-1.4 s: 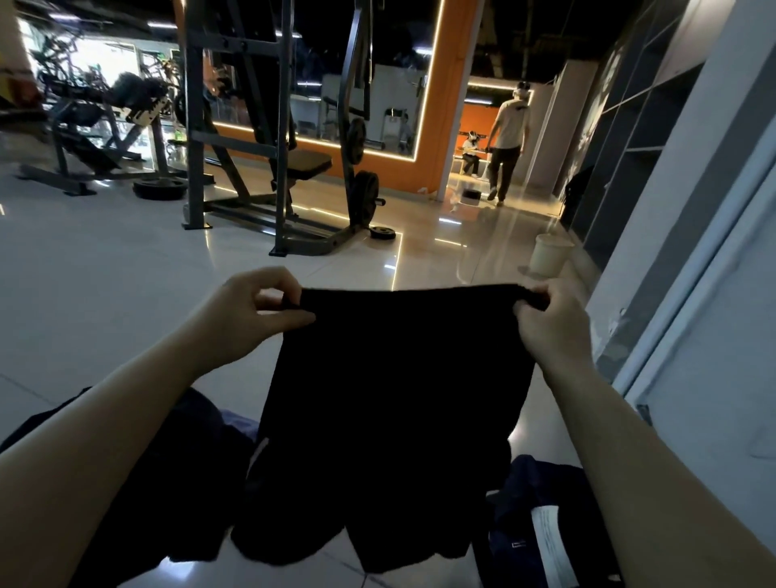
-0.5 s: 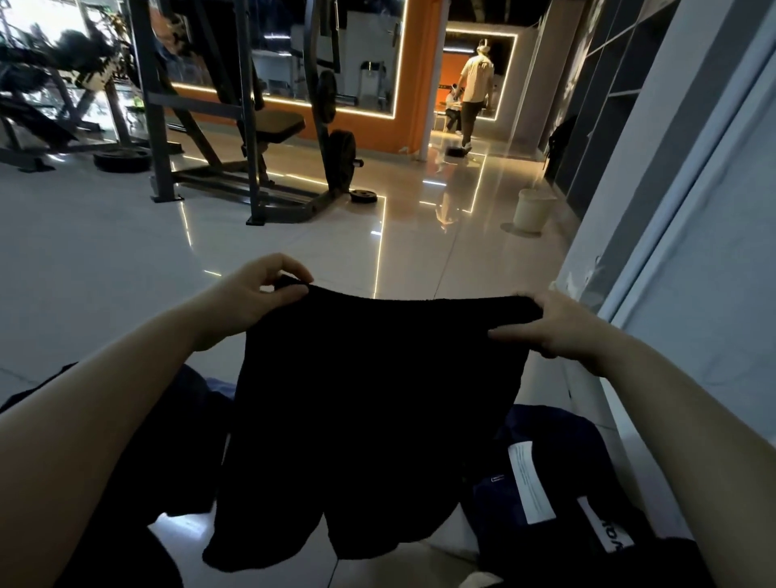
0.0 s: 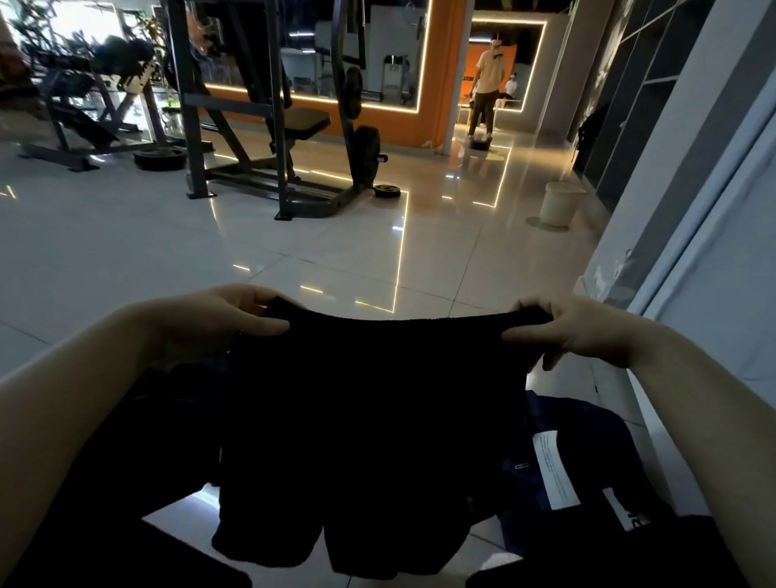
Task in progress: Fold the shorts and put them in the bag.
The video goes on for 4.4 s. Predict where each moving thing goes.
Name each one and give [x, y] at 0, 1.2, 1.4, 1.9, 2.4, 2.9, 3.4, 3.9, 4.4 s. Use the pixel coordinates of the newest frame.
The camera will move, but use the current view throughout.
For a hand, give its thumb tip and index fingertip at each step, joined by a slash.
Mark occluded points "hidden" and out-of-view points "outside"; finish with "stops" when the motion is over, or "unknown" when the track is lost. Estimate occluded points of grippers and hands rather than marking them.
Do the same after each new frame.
black shorts with reflective stripes: [370, 436] [378, 441] [370, 471] [360, 497] [359, 504] [388, 433] [388, 440] [379, 437] [386, 441]
left hand: [282, 336]/[310, 322] [275, 358]/[294, 334] [287, 373]/[299, 355] [319, 438]/[316, 420] [324, 529]/[311, 510] [361, 443]/[351, 423] [366, 451]/[353, 430] [286, 495]/[294, 483] [298, 497]/[299, 500]
right hand: [506, 339]/[499, 335] [517, 337]/[511, 332] [482, 351]/[471, 353] [407, 417]/[414, 409] [403, 513]/[421, 493] [427, 441]/[443, 427] [427, 441]/[442, 425] [373, 473]/[377, 458] [368, 462]/[365, 460]

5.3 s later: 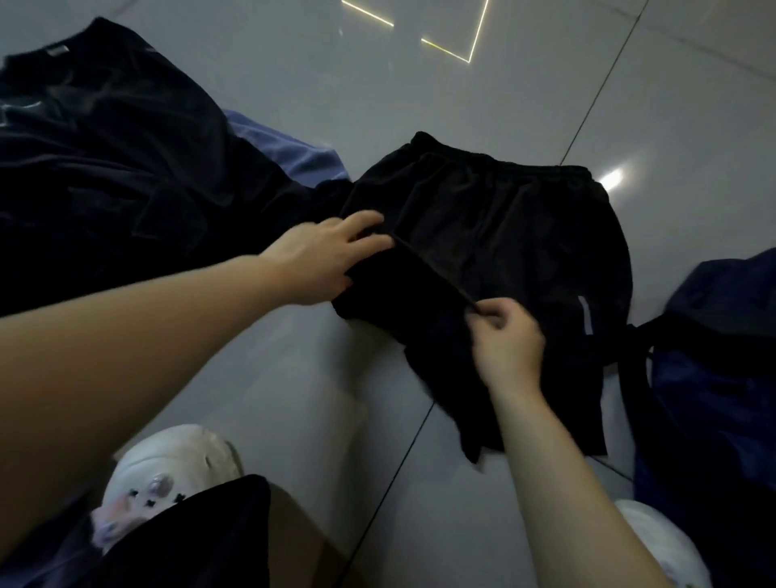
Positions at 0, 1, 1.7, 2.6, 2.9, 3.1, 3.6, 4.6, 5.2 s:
black shorts with reflective stripes: [491, 285] [489, 287] [457, 302] [468, 302] [460, 301] [461, 303] [461, 301] [457, 302] [459, 292]
left hand: [353, 275]/[391, 227] [308, 321]/[321, 326] [373, 393]/[408, 375] [426, 361]/[424, 364] [362, 358]/[364, 360] [301, 342]/[310, 342] [320, 371]/[314, 371] [355, 405]/[357, 360] [330, 331]/[347, 328]
right hand: [469, 311]/[469, 308] [510, 351]/[503, 331] [477, 344]/[493, 331] [480, 357]/[497, 320] [472, 352]/[500, 319] [470, 352]/[501, 320] [468, 355]/[499, 321] [469, 352]/[499, 319] [477, 324]/[502, 294]

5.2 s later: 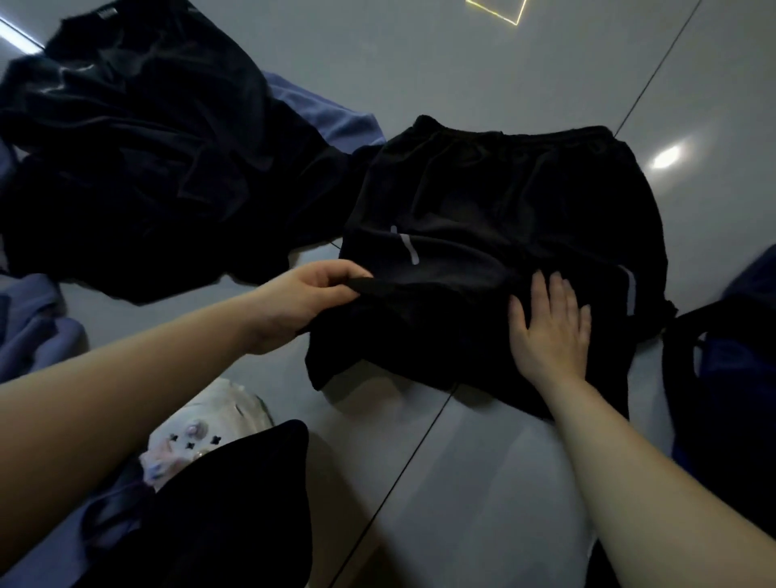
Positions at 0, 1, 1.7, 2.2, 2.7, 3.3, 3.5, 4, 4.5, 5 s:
black shorts with reflective stripes: [497, 264] [477, 266] [467, 278] [459, 275] [453, 259] [448, 259] [448, 260] [454, 265] [454, 265] [433, 285]
left hand: [364, 297]/[382, 294] [278, 248]/[293, 246] [324, 344]/[321, 319] [364, 377]/[350, 295] [351, 308]/[366, 253] [452, 321]/[442, 273] [464, 314]/[465, 279] [349, 298]/[353, 281] [324, 260]/[333, 226] [229, 335]/[248, 315]
right hand: [513, 300]/[541, 270] [511, 295]/[500, 281] [409, 355]/[410, 339] [434, 356]/[432, 325] [475, 272]/[462, 258] [450, 248]/[460, 250] [436, 281]/[465, 256] [495, 316]/[492, 291] [547, 349]/[510, 284] [453, 434]/[426, 389]

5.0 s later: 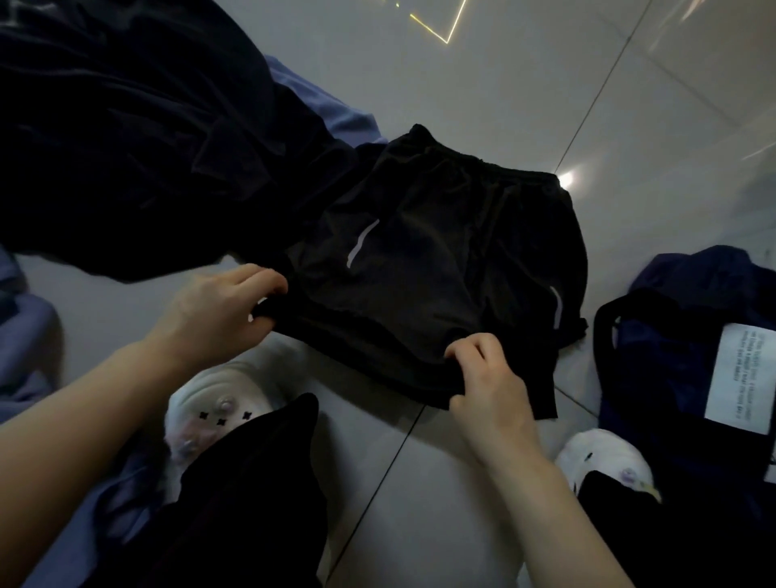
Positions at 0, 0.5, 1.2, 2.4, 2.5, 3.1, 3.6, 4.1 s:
black shorts with reflective stripes: [436, 273] [430, 289] [430, 289] [421, 286] [421, 286] [422, 309] [423, 305] [428, 306]
left hand: [270, 311]/[284, 292] [204, 311]/[236, 291] [292, 292]/[296, 262] [428, 399]/[436, 349] [414, 396]/[429, 348] [420, 366]/[398, 357] [401, 403]/[411, 339] [393, 410]/[400, 352]
right hand: [470, 392]/[445, 358] [382, 424]/[368, 378] [384, 362]/[424, 310] [552, 366]/[540, 347] [558, 357]/[550, 346] [576, 420]/[563, 367] [529, 432]/[552, 400] [547, 426]/[550, 388]

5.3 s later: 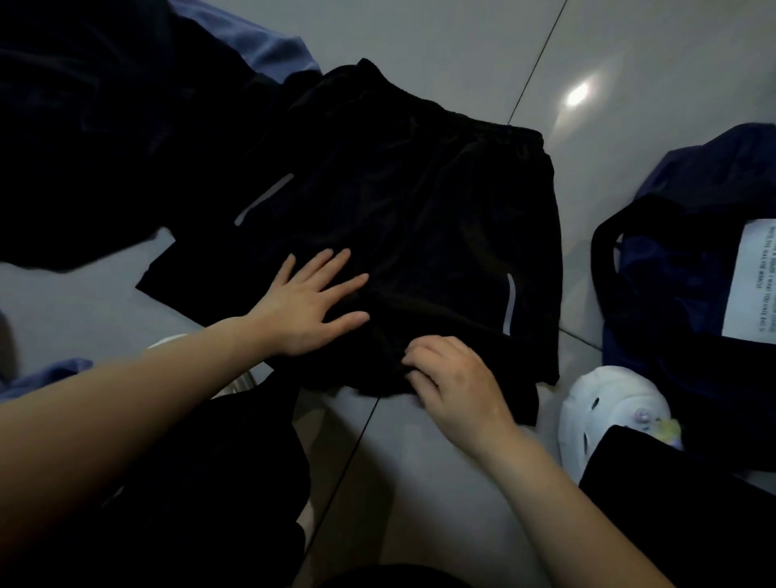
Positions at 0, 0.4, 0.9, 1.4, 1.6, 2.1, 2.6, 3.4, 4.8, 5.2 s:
black shorts with reflective stripes: [388, 245] [386, 248] [391, 255] [391, 255] [391, 255] [415, 228] [425, 237] hidden hidden hidden
left hand: [365, 313]/[366, 267] [369, 335]/[369, 268] [356, 367]/[379, 304] [376, 286]/[377, 267] [364, 190]/[374, 159] [369, 81]/[369, 50] [376, 92]/[383, 63] unknown
right hand: [408, 373]/[403, 368] [381, 418]/[361, 404] [455, 369]/[483, 316] [502, 318]/[492, 293] [503, 200]/[513, 176] [525, 170]/[533, 150] [516, 187]/[520, 162] unknown

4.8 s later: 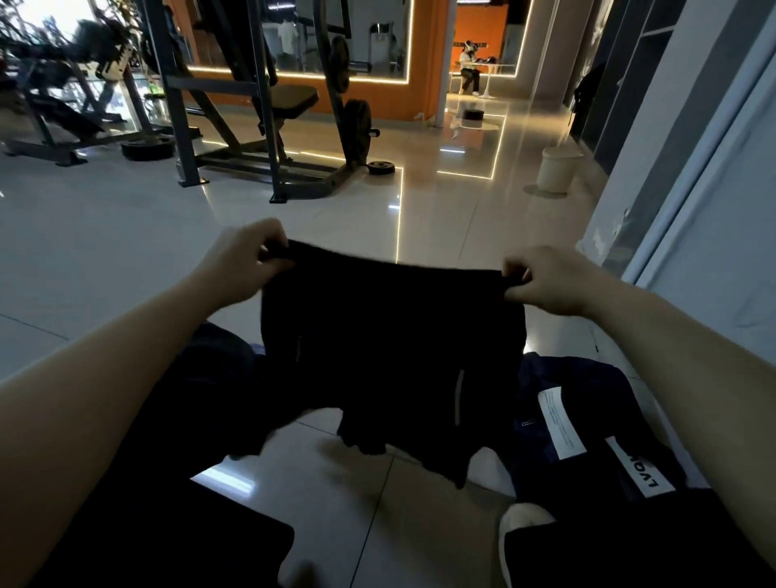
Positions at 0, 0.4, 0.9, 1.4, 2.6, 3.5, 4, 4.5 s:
black shorts with reflective stripes: [390, 352] [399, 359] [385, 372] [385, 413] [360, 452] stops
left hand: [288, 260]/[286, 251] [291, 269]/[290, 258] [281, 269]/[278, 260] [257, 311]/[277, 292] [281, 431]/[269, 403] [251, 529]/[236, 475] [234, 482]/[220, 472] [274, 484]/[269, 473]
right hand: [499, 292]/[513, 286] [516, 271]/[514, 258] [505, 283]/[508, 264] [503, 315]/[492, 296] [354, 449]/[370, 414] [345, 479]/[360, 446] [319, 489]/[333, 444] [293, 398]/[312, 386]

